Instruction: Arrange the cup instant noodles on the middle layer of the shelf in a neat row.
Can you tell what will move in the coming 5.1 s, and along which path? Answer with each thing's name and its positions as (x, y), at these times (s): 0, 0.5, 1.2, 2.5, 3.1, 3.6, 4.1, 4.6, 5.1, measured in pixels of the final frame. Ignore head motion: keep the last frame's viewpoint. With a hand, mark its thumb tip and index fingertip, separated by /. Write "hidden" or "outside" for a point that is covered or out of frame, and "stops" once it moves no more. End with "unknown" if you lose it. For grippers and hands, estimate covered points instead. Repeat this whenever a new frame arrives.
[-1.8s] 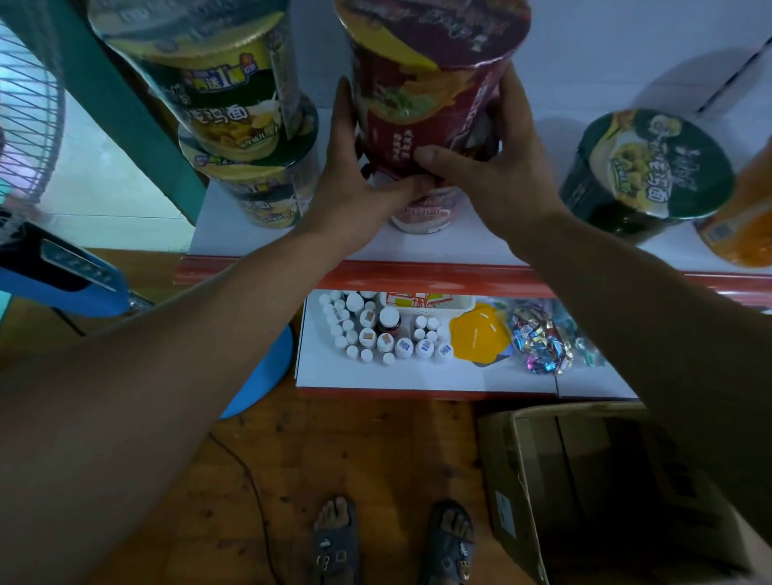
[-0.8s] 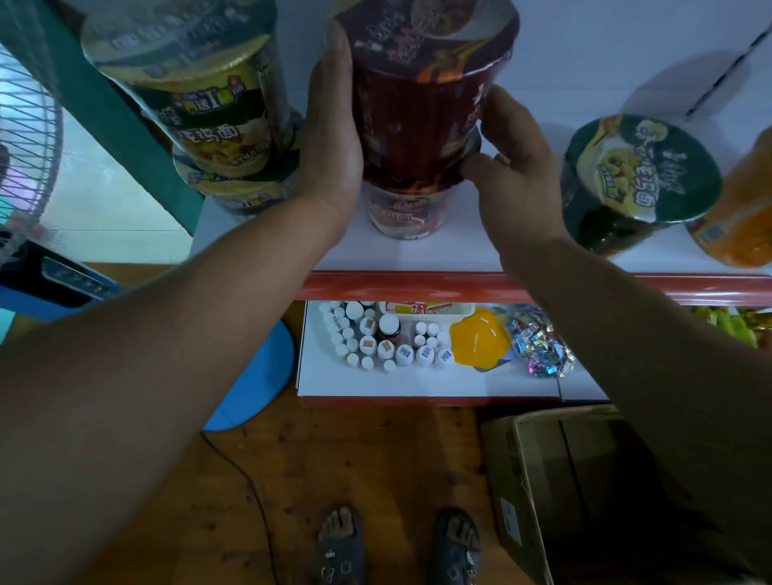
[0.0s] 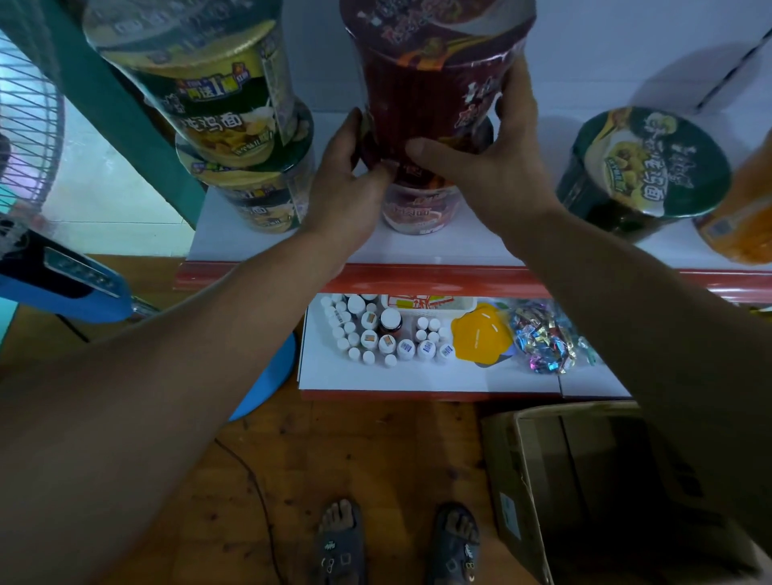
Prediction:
dark purple noodle cup: (434, 78) (423, 71) (433, 65) (421, 82) (424, 80) (423, 74) (413, 76) stops
green noodle cup: (639, 174) (639, 174) (639, 174) (639, 174) (639, 174) (639, 174) (639, 174) (632, 176) (575, 155)
left hand: (401, 162)/(372, 108) (432, 151)/(350, 81) (405, 139)/(380, 73) (381, 172)/(385, 137) (388, 156)/(351, 104) (387, 158)/(350, 109) (375, 191)/(370, 186) (652, 204)/(593, 197) (581, 165)/(551, 160)
right hand: (413, 143)/(494, 58) (438, 152)/(480, 76) (501, 167)/(501, 97) (470, 159)/(455, 134) (450, 179)/(451, 108) (445, 179)/(454, 108) (528, 151)/(540, 116) (736, 163)/(736, 159) (654, 139)/(642, 140)

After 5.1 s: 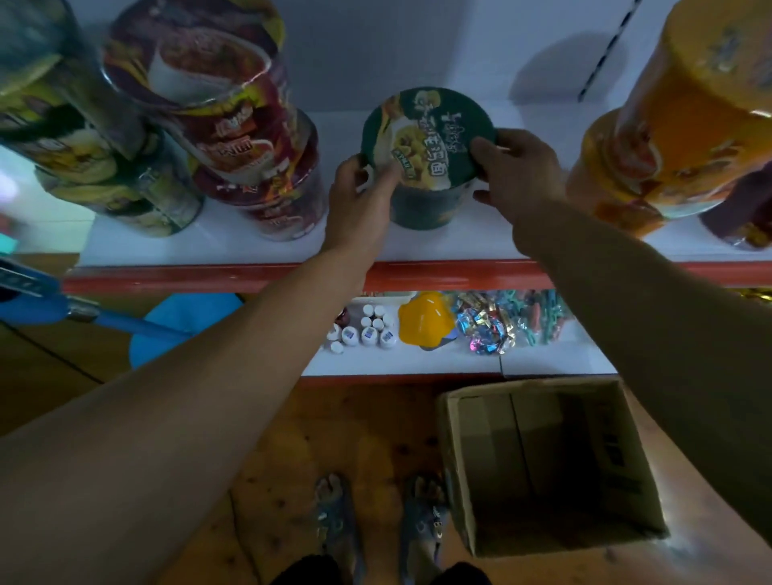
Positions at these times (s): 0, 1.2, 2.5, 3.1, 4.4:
green noodle cup: (427, 153) (426, 155) (399, 168) stops
orange noodle cup: (621, 187) (621, 187) (621, 187) (621, 187) (559, 204)
left hand: (401, 168)/(386, 163) (407, 162)/(391, 163) (364, 168)/(370, 168) (400, 241)/(412, 256) (529, 231)/(502, 191)
right hand: (475, 140)/(473, 139) (468, 154)/(471, 147) (432, 178)/(433, 161) (506, 221)/(505, 225) (629, 220)/(613, 170)

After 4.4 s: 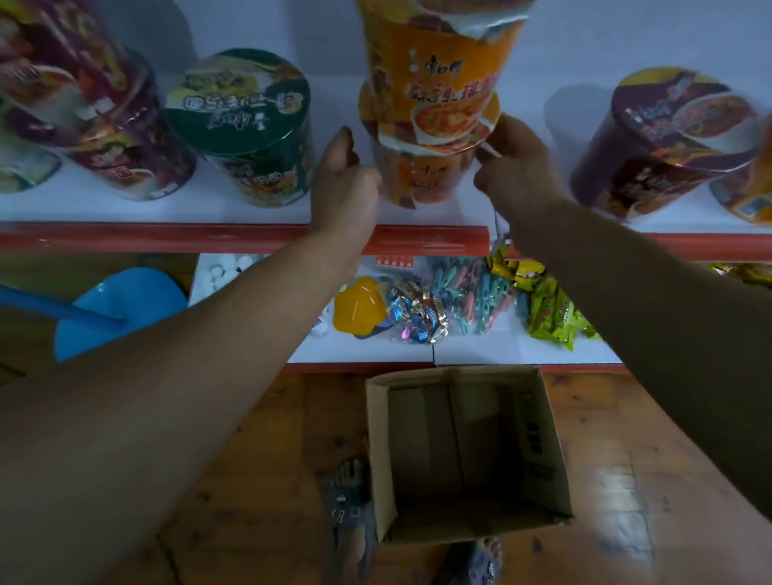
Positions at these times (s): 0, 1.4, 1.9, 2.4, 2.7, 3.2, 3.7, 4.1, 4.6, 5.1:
orange noodle cup: (437, 66) (404, 70) (400, 76) (399, 70) (398, 63) (398, 57) (398, 46) (378, 41) stops
orange noodle cup: (425, 169) (403, 171) (396, 166) (396, 163) (396, 162) (398, 166) (397, 163) (387, 154) stops
dark purple noodle cup: (663, 142) (663, 142) (663, 142) (663, 142) (663, 142) (663, 142) (663, 142) (663, 142) (648, 135) (581, 126)
left hand: (374, 188)/(359, 150) (407, 145)/(350, 82) (370, 173)/(333, 99) (363, 183)/(346, 101) (367, 174)/(346, 98) (377, 132)/(331, 82) (364, 123)/(328, 81) (473, 208)/(473, 197) (719, 187)/(626, 168) (601, 120)/(582, 124)
right hand: (483, 183)/(469, 132) (451, 140)/(450, 65) (458, 178)/(435, 135) (458, 186)/(443, 118) (454, 180)/(437, 117) (432, 107)/(436, 62) (431, 110)/(442, 81) (564, 56)/(559, 38) (771, 119)/(752, 104) (668, 124)/(687, 103)

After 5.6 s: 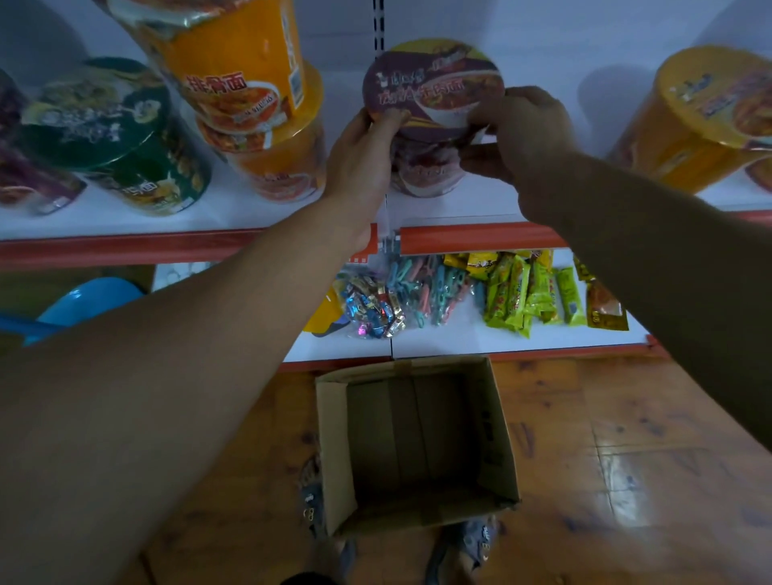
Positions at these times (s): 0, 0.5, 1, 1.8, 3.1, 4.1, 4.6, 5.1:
yellow-orange noodle cup: (700, 121) (700, 121) (700, 121) (689, 122) (565, 108) (577, 108) stops
left hand: (405, 115)/(410, 112) (398, 106)/(403, 129) (521, 198)/(523, 209) (751, 124)/(697, 147) (583, 102)/(542, 110) (568, 104)/(579, 121) (705, 160)/(698, 180) outside
right hand: (477, 115)/(479, 105) (476, 117)/(480, 119) (651, 93)/(636, 59) outside (645, 110)/(633, 100) (651, 102)/(664, 103) outside outside

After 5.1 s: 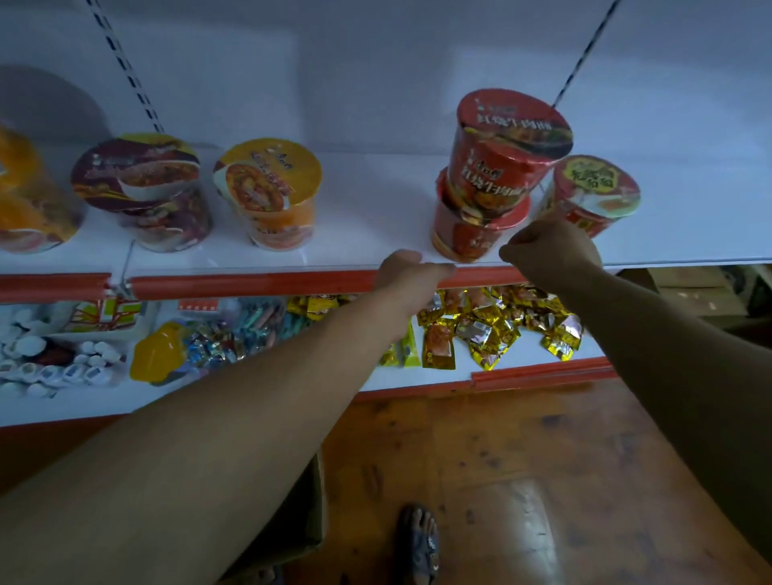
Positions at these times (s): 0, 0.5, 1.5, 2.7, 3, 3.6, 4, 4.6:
red noodle cup: (504, 151) (488, 146) (384, 155) (399, 148) (398, 148) stops
red noodle cup: (474, 226) (483, 223) (390, 215) (397, 220) (397, 220) (393, 219) stops
left hand: (458, 264)/(426, 257) (485, 246)/(456, 199) (367, 245)/(363, 200) (370, 243)/(360, 179) (373, 224)/(361, 168) (358, 242)/(361, 198) (365, 234)/(357, 183) (362, 239)/(354, 177)
right hand: (497, 245)/(505, 262) (522, 247)/(502, 211) (436, 260)/(422, 210) (437, 194)/(416, 149) (446, 207)/(426, 159) (443, 232)/(416, 197) (437, 231)/(423, 166) (432, 232)/(412, 179)

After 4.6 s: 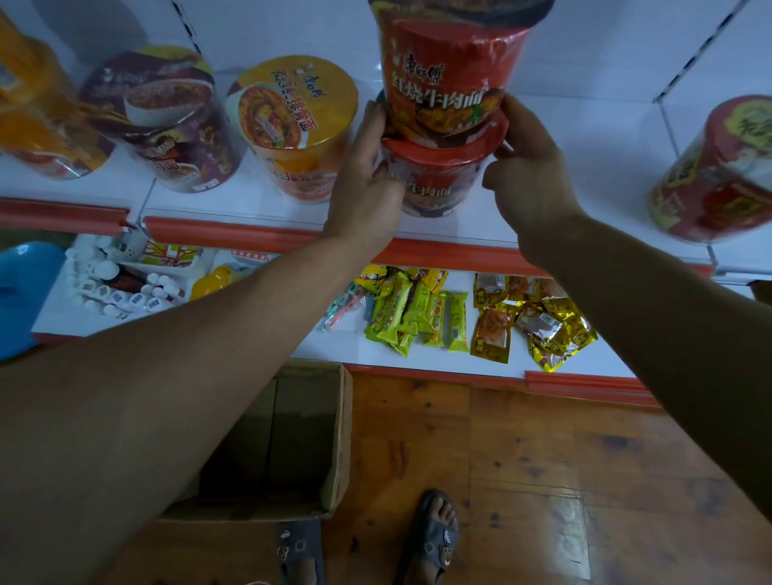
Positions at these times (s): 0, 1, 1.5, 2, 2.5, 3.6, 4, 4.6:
red noodle cup: (452, 70) (437, 61) stops
red noodle cup: (439, 172) (423, 165) stops
pink-red noodle cup with yellow label: (718, 169) (718, 169) outside (762, 165) (583, 157) (587, 159) (588, 160) (591, 164)
left hand: (392, 194)/(394, 108) (566, 257)/(566, 277) outside/(716, 215) (746, 167)/(696, 184) (558, 149)/(559, 165) (559, 148)/(549, 156) (567, 151)/(544, 163) (536, 167)/(538, 192)
right hand: (491, 194)/(475, 114) outside outside outside (672, 170)/(670, 181) (638, 160)/(640, 146) (636, 158)/(637, 145) (660, 153)/(645, 186)

